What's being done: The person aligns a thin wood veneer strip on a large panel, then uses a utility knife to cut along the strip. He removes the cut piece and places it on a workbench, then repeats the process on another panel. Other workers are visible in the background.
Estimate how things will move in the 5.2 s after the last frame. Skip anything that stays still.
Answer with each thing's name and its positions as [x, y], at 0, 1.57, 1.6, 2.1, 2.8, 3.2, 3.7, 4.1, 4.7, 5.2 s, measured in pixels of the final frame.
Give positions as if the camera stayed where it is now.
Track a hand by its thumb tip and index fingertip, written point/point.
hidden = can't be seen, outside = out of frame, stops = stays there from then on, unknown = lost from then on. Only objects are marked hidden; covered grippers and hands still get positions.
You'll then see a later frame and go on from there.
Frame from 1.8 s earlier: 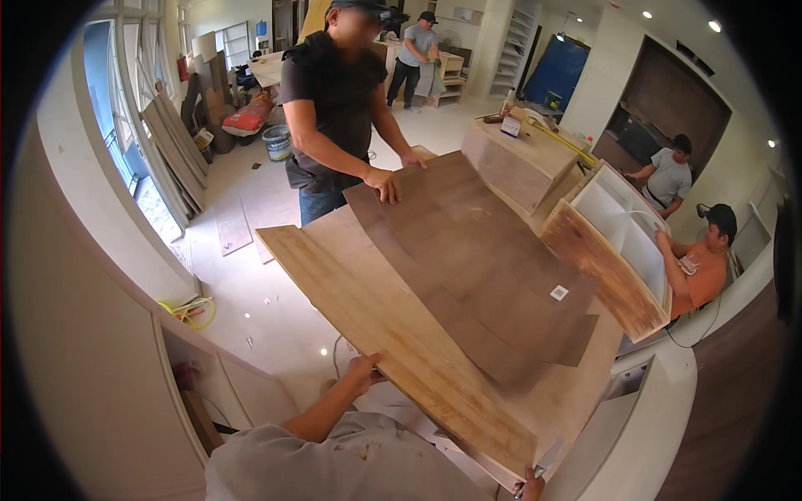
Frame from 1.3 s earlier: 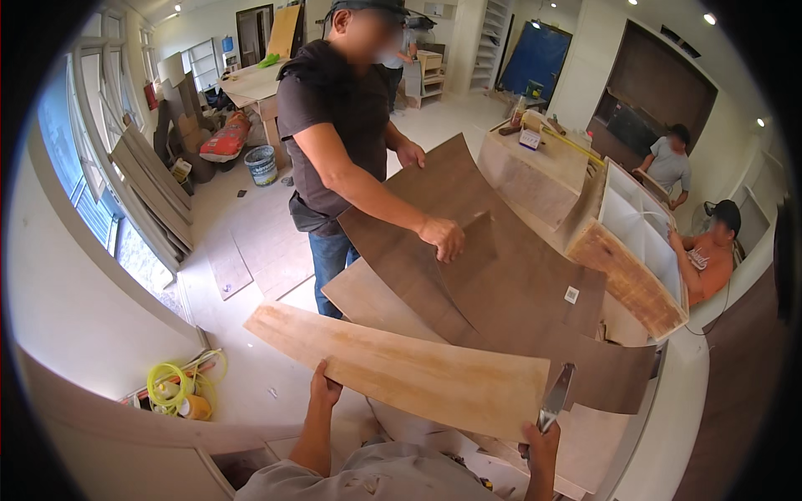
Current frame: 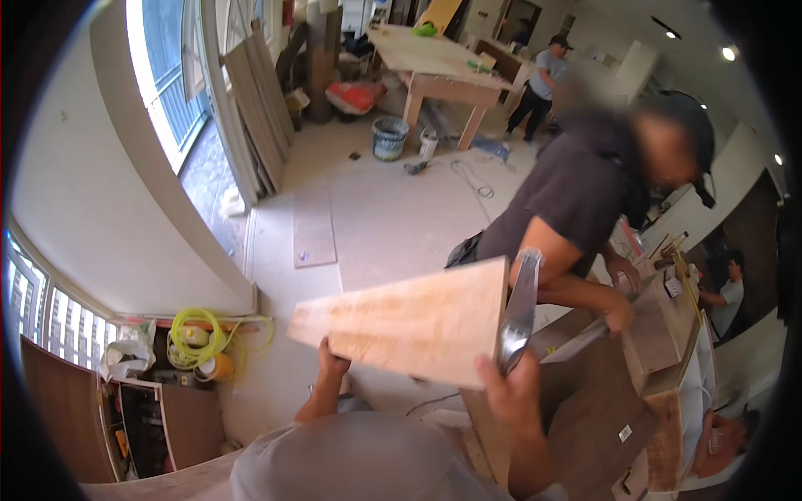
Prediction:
long plywood strip: [407, 323] [397, 162] [393, 159] [457, 138] [467, 115] [487, 132] [526, 144] [542, 149] [547, 123] [537, 98]
silver utility knife: [519, 313] [461, 133] [461, 139] [494, 220] [507, 256] [524, 236] [526, 227] [562, 222] [571, 216] [590, 186]
left hand: [331, 332]/[342, 323] [381, 158]/[382, 160] [382, 154]/[384, 157] [452, 135]/[446, 135] [463, 114]/[457, 114] [485, 120]/[475, 119] [533, 130]/[522, 126] [548, 133]/[538, 130] [544, 115]/[538, 115] [540, 100]/[535, 99]
right hand: [482, 354]/[490, 334] [439, 137]/[443, 141] [448, 148]/[452, 151] [485, 216]/[484, 222] [502, 252]/[502, 261] [517, 233]/[518, 238] [527, 226]/[522, 229] [557, 222]/[554, 224] [568, 213]/[566, 216] [588, 186]/[588, 188]

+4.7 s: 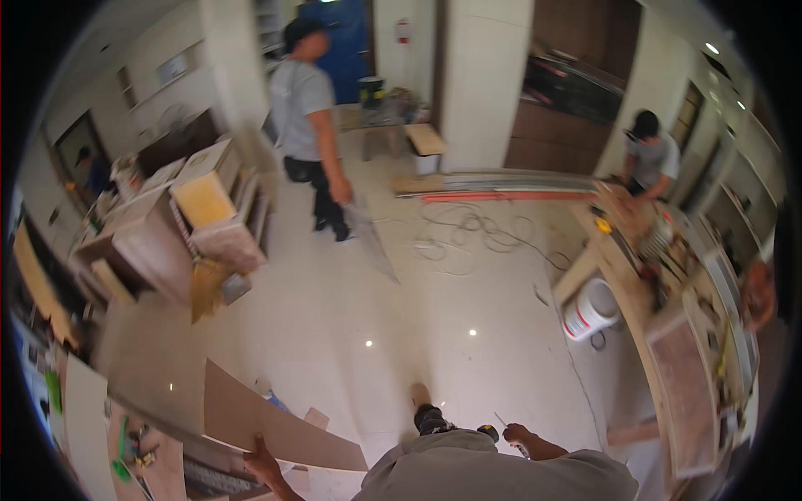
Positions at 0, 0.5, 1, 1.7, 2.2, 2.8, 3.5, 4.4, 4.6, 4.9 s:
long plywood strip: [276, 426] [218, 460] [189, 446] [159, 414] [90, 319] [65, 343] [85, 404] [92, 435] [93, 443] [89, 453]
silver utility knife: [506, 427] [414, 305] [327, 293] [178, 271] [112, 302] [72, 302] [44, 355] [55, 407] [61, 421] hidden
left hand: [257, 435]/[251, 441] [210, 437]/[208, 446] [162, 408]/[166, 418] [137, 384]/[141, 390] [77, 314]/[78, 319] [48, 316]/[49, 319] [77, 408]/[78, 411] [95, 438]/[98, 447] [99, 450]/[99, 454] [99, 464]/[104, 475]
right hand: [506, 437]/[505, 439] [414, 311]/[418, 311] [327, 295]/[332, 294] [178, 278]/[183, 277] [112, 310]/[111, 310] [71, 308]/[73, 308] [46, 358]/[44, 359] [56, 405]/[55, 407] [62, 417]/[60, 418] unknown

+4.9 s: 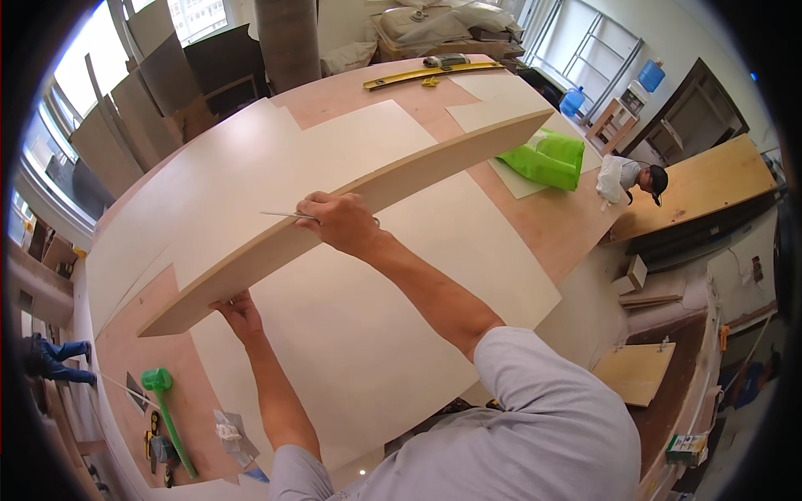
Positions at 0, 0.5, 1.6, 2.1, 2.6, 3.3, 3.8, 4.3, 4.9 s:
long plywood strip: [323, 225] [305, 231] [323, 281] [307, 268] stops
silver utility knife: [293, 215] [314, 216] [422, 324] [468, 383] [425, 429] [250, 389] [263, 393] [259, 403] [261, 427]
gray scrap with white putty lump: [231, 435] [231, 435] [231, 435] [231, 435] [232, 428] [236, 431] [236, 432] [238, 433] outside
left hand: [209, 306]/[214, 285] [213, 292]/[217, 278] [200, 359]/[209, 356] [242, 441]/[227, 441] [244, 451]/[253, 454] [261, 455]/[265, 454] [251, 436]/[254, 446] [250, 436]/[253, 446] outside
right hand: [302, 225]/[305, 212] [303, 228]/[301, 217] [417, 331]/[416, 329] [466, 392]/[468, 392] [413, 437]/[413, 437] [243, 393]/[240, 390] [253, 398]/[251, 390] [244, 405]/[245, 394] [249, 439]/[246, 432]

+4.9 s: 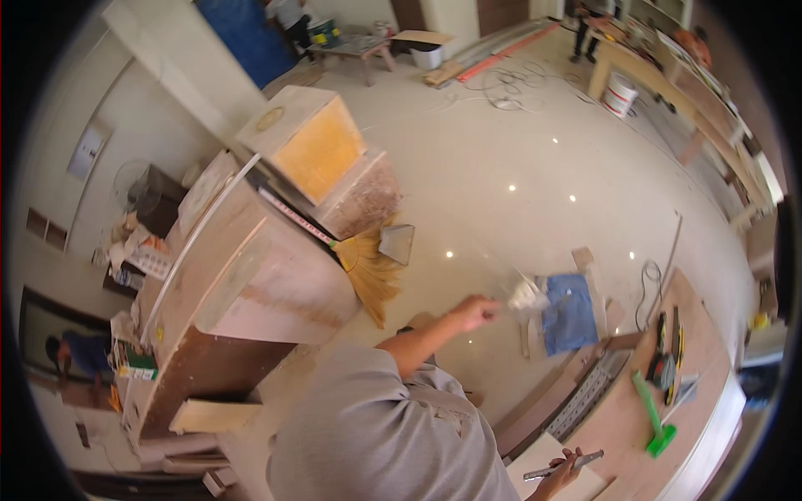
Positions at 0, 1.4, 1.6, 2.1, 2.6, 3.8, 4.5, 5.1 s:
silver utility knife: [564, 466] [425, 392] [392, 435] [413, 483] [439, 483] [388, 499] outside [391, 493]
large cream laminate sheet: [551, 470] [551, 470] [551, 470] outside outside outside outside outside
left hand: [493, 298]/[493, 298] [440, 282]/[436, 283] [467, 331]/[465, 329] [569, 416]/[566, 412] [562, 430]/[557, 426] [555, 413]/[550, 411] [539, 416]/[533, 412] [574, 393]/[577, 384]
right hand: [576, 452]/[579, 445] [428, 384]/[423, 387] [397, 427]/[394, 425] [425, 493]/[425, 489] [450, 496]/[450, 492] outside outside outside/[400, 500]

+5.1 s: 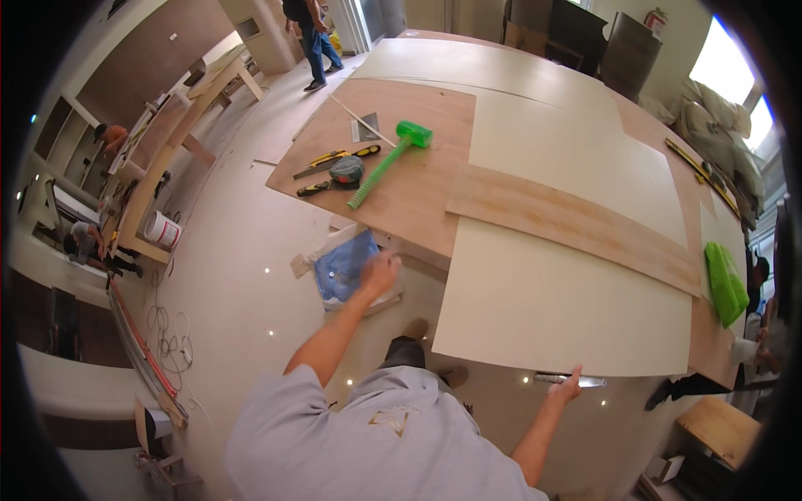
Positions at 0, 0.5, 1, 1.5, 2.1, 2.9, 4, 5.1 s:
long plywood strip: [586, 225] [586, 225] [586, 225] [599, 258] [577, 288] [577, 288] [577, 288] [566, 251]
silver utility knife: [570, 380] [541, 370] [543, 387] [555, 416] [555, 430] [540, 435] [535, 437] [597, 412]
large cream laminate sheet: [570, 244] [566, 232] [587, 245] [581, 265] [564, 255] [584, 274] [579, 275] [562, 239]
left hand: [401, 262]/[394, 260] [392, 184]/[396, 167] [451, 186]/[454, 159] [502, 201]/[497, 191] [463, 124]/[457, 110] [471, 114]/[468, 112] [485, 113]/[474, 108] [405, 94]/[391, 89]
right hand: [581, 364]/[576, 366] [550, 373]/[549, 378] [545, 368]/[538, 372] [555, 390]/[552, 397] [554, 418]/[553, 422] [546, 417]/[540, 428] [545, 420]/[543, 433] [589, 403]/[591, 407]

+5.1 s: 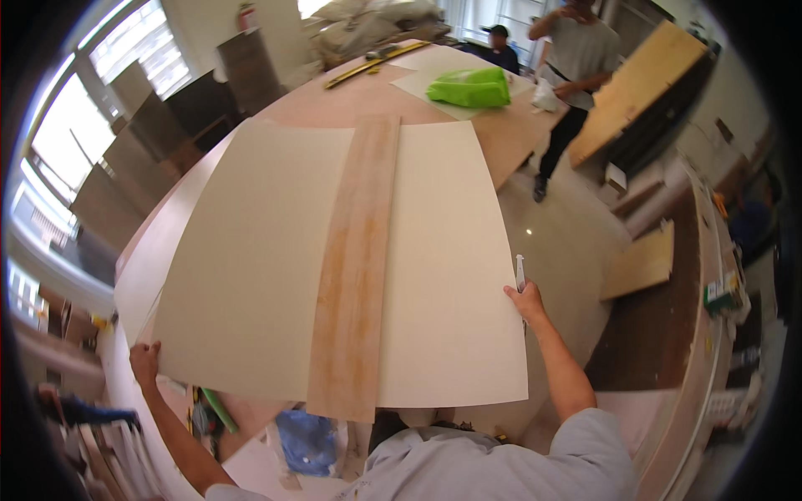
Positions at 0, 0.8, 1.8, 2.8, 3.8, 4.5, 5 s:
long plywood strip: [356, 257] [348, 255] [366, 255] [362, 237] [331, 220] [345, 223] [324, 190]
silver utility knife: [520, 281] [498, 212] [516, 196] [495, 188] hidden hidden [481, 194]
large cream laminate sheet: [341, 261] [332, 244] [362, 242] [327, 228] [327, 222] [384, 278] [411, 263]
left hand: [156, 344]/[147, 352] [196, 414]/[197, 429] [261, 407]/[268, 421] [187, 293]/[189, 310] [297, 373]/[308, 381] [457, 349]/[459, 353] [470, 325]/[473, 321]
right hand: [506, 289]/[512, 285] [486, 217]/[493, 216] [501, 192]/[499, 187] [491, 196]/[499, 190] [393, 116]/[390, 108] [385, 162]/[375, 163] [487, 201]/[484, 205]

